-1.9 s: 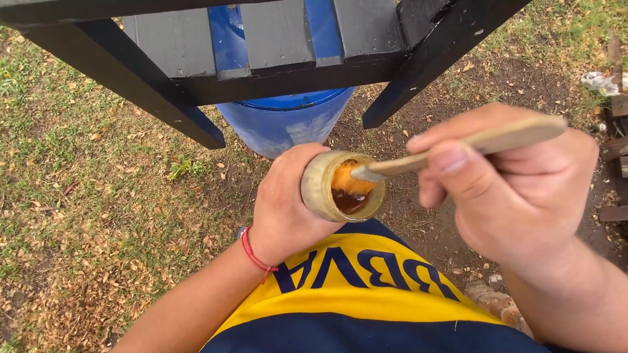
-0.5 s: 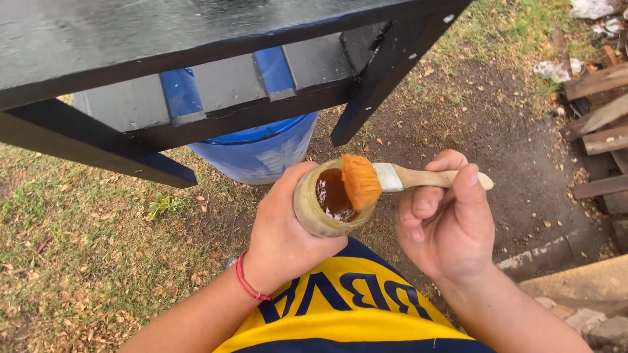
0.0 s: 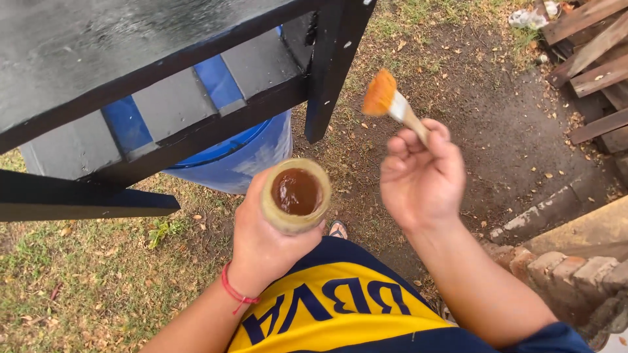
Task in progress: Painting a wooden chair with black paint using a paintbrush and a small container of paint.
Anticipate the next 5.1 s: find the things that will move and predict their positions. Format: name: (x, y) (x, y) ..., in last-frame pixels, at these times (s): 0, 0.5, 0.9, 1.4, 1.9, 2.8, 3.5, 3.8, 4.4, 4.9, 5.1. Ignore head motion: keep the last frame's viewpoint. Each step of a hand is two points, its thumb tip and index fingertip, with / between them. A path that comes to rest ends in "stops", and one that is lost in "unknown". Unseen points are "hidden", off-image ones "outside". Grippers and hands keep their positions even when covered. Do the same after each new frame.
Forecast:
glass jar of brown varnish: (295, 196) (244, 228) (239, 232) (235, 233) (231, 239) (227, 256) (222, 255) (213, 259) stops
wooden paintbrush with orange bristles: (404, 113) (351, 82) (342, 112) (356, 76) (338, 122) (336, 130) (342, 102) (329, 129) (327, 139) (326, 142) (323, 149)
left hand: (324, 226)/(293, 169) (286, 241)/(238, 197) (282, 243)/(236, 201) (280, 245)/(238, 204) (277, 250)/(234, 209) (273, 260)/(229, 218) (266, 257)/(224, 216) (259, 260)/(214, 222) (258, 259)/(217, 226) (254, 254)/(214, 224) (251, 258)/(209, 232)
right hand: (425, 133)/(425, 125) (364, 108)/(363, 98) (354, 128)/(353, 120) (370, 102)/(369, 92) (347, 135)/(347, 127) (342, 143)/(343, 134) (349, 125)/(337, 126) (334, 149)/(327, 151) (331, 146)/(326, 149) (330, 151)/(325, 154) (327, 158)/(322, 161)

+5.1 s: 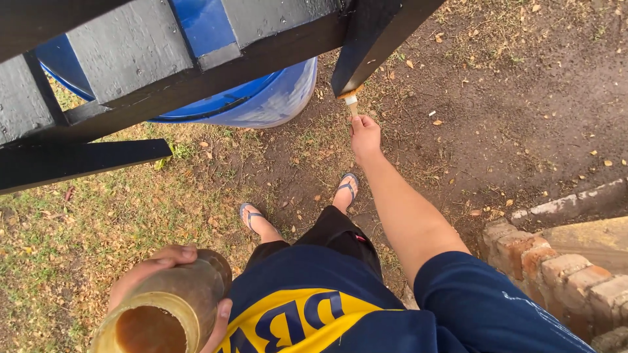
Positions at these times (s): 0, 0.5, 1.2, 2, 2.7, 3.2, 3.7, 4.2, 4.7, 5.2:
glass jar of brown varnish: (167, 308) (168, 311) (182, 301) outside outside outside outside outside outside outside
wooden paintbrush with orange bristles: (352, 106) (360, 101) (356, 105) (442, 33) (408, 68) (428, 46) (442, 2) outside outside (505, 29)
left hand: (224, 301)/(169, 262) (228, 306)/(173, 261) (237, 297)/(194, 253) (217, 341)/(152, 296) (218, 347)/(155, 303) outside/(141, 336) outside/(139, 348) outside outside outside
right hand: (355, 119)/(348, 123) (364, 116)/(353, 118) (358, 118)/(350, 122) (444, 74)/(419, 82) (415, 99)/(394, 103) (421, 90)/(404, 100) (428, 65)/(403, 84) (518, 28)/(471, 53) outside/(611, 14) (492, 84)/(456, 105)

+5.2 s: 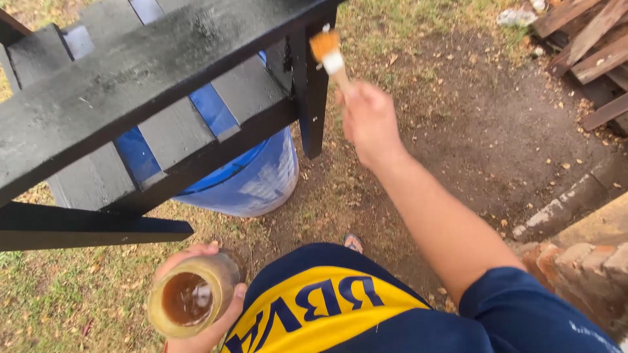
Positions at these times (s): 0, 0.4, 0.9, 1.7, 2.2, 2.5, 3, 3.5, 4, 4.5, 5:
glass jar of brown varnish: (193, 295) (198, 296) (197, 296) (196, 305) (216, 284) (248, 254) (294, 218) (353, 179) (319, 189) (265, 217) (240, 229)
wooden paintbrush with orange bristles: (337, 69) (327, 115) (340, 38) (322, 152) (324, 166) (351, 174) (413, 135) (475, 152) (380, 160) (278, 207) (247, 206)
left hand: (243, 288)/(201, 252) (246, 288)/(203, 254) (247, 286)/(203, 252) (238, 298)/(191, 266) (249, 284)/(200, 263) (280, 257)/(239, 229) (330, 221)/(301, 181) (381, 191)/(339, 155) (344, 201)/(300, 165) (286, 229)/(246, 189) (258, 245)/(222, 201)
right hand: (347, 89)/(335, 101) (336, 131)/(329, 136) (349, 61)/(335, 73) (330, 160)/(323, 165) (329, 173)/(327, 176) (355, 178)/(356, 180) (419, 151)/(422, 141) (509, 150)/(511, 167) (391, 174)/(383, 153) (281, 216)/(289, 199) (241, 207)/(266, 186)

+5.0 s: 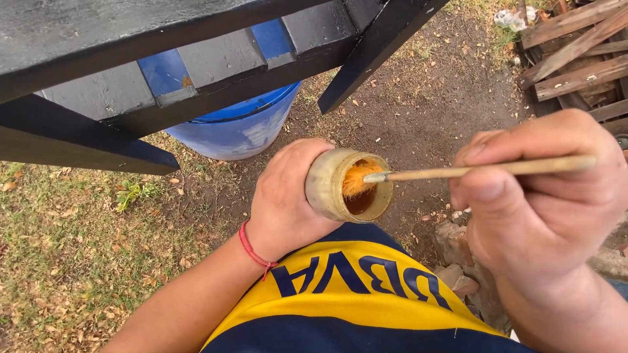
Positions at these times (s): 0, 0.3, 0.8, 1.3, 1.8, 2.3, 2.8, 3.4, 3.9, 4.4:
glass jar of brown varnish: (348, 185) (343, 183) (356, 177) (367, 172) (391, 163) (467, 132) (500, 138) (504, 137) (510, 130) (521, 140)
wooden paintbrush with orange bristles: (461, 172) (467, 161) (453, 153) (459, 159) (525, 104) (478, 13) outside outside (443, 19) (422, 26)
left hand: (364, 207)/(333, 149) (360, 207)/(329, 148) (373, 203)/(346, 145) (379, 202)/(359, 138) (412, 190)/(402, 122) (475, 141)/(460, 91) (496, 145)/(478, 108) (500, 146)/(482, 111) (503, 141)/(488, 99) (514, 147)/(498, 108)
right hand: (477, 175)/(488, 154) (502, 143)/(501, 143) (510, 118)/(490, 128) (506, 131)/(492, 137) (543, 97)/(547, 98) (497, 16)/(496, 11) outside outside (448, 7)/(444, 12) (427, 12)/(426, 16)

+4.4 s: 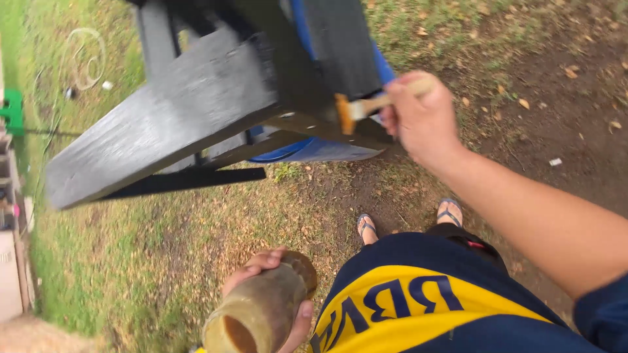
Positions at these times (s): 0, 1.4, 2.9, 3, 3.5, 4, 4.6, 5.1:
glass jar of brown varnish: (260, 308) (275, 314) (262, 319) (259, 320) (265, 320) (266, 311) (269, 307) (288, 268)
wooden paintbrush with orange bristles: (381, 102) (355, 73) (393, 156) (380, 148) (385, 120) (391, 113) (397, 120) (423, 185)
left hand: (304, 306)/(256, 266) (320, 309)/(273, 272) (304, 314)/(254, 281) (305, 311)/(254, 281) (311, 310)/(262, 279) (311, 308)/(263, 273) (308, 313)/(262, 276) (316, 269)/(269, 243)
right hand: (390, 84)/(390, 88) (375, 54)/(372, 57) (386, 158)/(380, 154) (387, 157)/(380, 152) (402, 102)/(389, 124) (399, 104)/(390, 108) (403, 114)/(395, 121) (488, 207)/(472, 202)

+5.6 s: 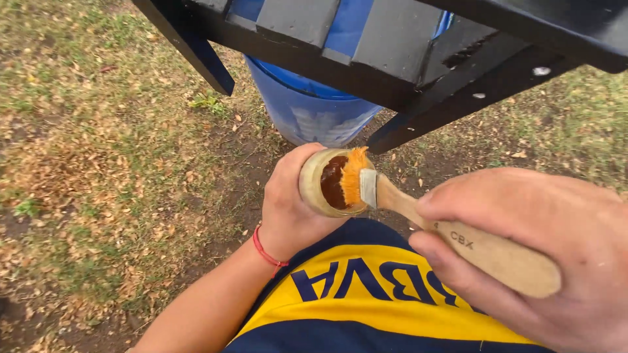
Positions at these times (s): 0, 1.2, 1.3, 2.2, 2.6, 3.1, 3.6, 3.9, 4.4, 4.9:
glass jar of brown varnish: (334, 182) (251, 206) (255, 208) (385, 203) (472, 184) (460, 185) (447, 216) (449, 220) (407, 228) (409, 219)
wooden paintbrush with orange bristles: (437, 224) (264, 236) (271, 228) (498, 205) (608, 181) (530, 105) (557, 107) (506, 118) (437, 137) (458, 135)
left hand: (362, 204)/(323, 150) (265, 230)/(242, 169) (267, 233)/(247, 172) (378, 237)/(383, 168) (486, 220)/(486, 156) (486, 210)/(473, 151) (471, 229)/(445, 179) (470, 231)/(447, 181) (422, 248)/(405, 191) (423, 238)/(404, 191)
right hand: (400, 241)/(406, 206) (249, 239)/(259, 219) (267, 231)/(275, 209) (580, 190)/(526, 189) outside (554, 110)/(546, 110) (578, 108)/(572, 104) (520, 111)/(514, 112) (443, 135)/(440, 135) (466, 135)/(462, 132)

